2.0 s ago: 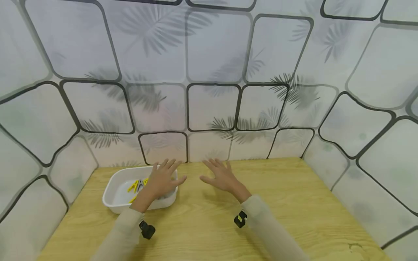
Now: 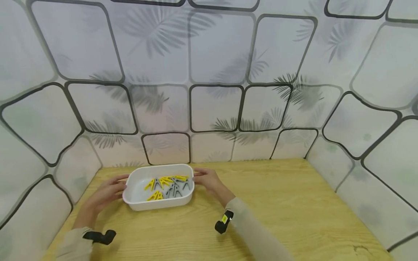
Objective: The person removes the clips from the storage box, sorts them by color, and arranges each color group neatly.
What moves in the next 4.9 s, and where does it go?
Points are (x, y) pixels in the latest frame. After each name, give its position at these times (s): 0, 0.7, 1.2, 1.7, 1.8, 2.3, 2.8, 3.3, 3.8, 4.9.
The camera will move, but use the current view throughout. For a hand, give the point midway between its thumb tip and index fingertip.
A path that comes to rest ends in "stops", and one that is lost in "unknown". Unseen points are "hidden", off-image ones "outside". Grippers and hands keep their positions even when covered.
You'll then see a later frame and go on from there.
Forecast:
white storage box: (159, 186) (187, 181) (195, 179) stops
yellow clip: (163, 181) (163, 181) (163, 181) (163, 181) (163, 181) (163, 181) (163, 181) (163, 181) (184, 171) (196, 158)
left hand: (130, 181) (158, 174) (166, 173) stops
right hand: (193, 174) (217, 170) (223, 168) (224, 167) (223, 164) (202, 164) (198, 174) (196, 178) (198, 179) (204, 164)

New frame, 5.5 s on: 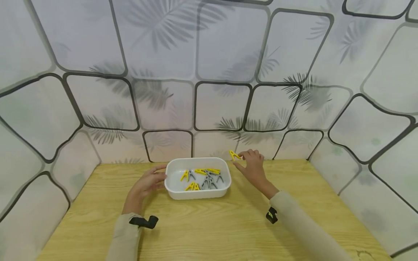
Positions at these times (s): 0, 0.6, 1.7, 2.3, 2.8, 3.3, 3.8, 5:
yellow clip: (234, 155) (247, 167) (242, 174) stops
right hand: (235, 161) (247, 170) (243, 178) (242, 178) (242, 175) (233, 162) (215, 161) (203, 170)

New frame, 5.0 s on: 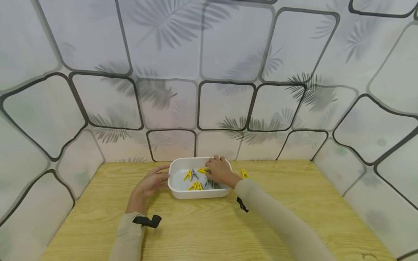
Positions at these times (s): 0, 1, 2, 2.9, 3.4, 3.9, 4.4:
yellow clip: (203, 171) (200, 172) (198, 172) (200, 162) (211, 157) (232, 153) (250, 159)
right hand: (206, 170) (203, 173) (203, 172) (205, 165) (215, 161) (236, 159) (252, 164)

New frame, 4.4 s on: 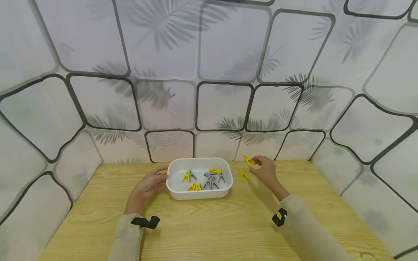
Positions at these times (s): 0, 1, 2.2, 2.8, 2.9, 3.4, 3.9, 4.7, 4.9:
yellow clip: (248, 159) (251, 170) (249, 175) stops
right hand: (250, 164) (254, 174) (250, 177) (249, 176) (249, 176) (248, 173) (242, 162) (217, 166) (216, 167)

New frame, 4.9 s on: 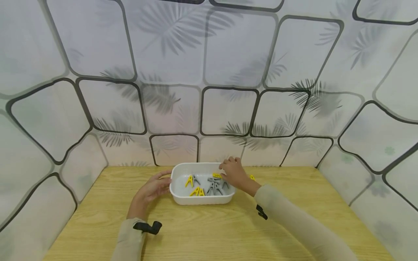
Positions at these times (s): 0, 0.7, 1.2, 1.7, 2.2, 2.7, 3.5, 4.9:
yellow clip: (217, 175) (218, 175) (218, 175) (217, 176) (215, 169) (229, 163) (260, 173) (258, 179)
right hand: (220, 172) (219, 176) (219, 177) (219, 177) (218, 171) (232, 167) (263, 178) (259, 182)

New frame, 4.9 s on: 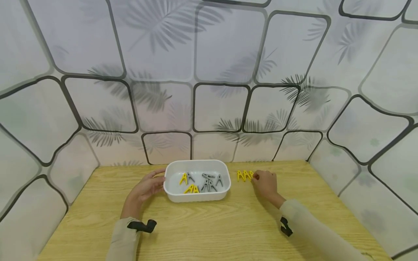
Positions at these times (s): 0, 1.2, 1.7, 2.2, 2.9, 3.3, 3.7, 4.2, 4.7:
right hand: (252, 178) (236, 163) (208, 160) (186, 171) (182, 182) (185, 181) (186, 181) stops

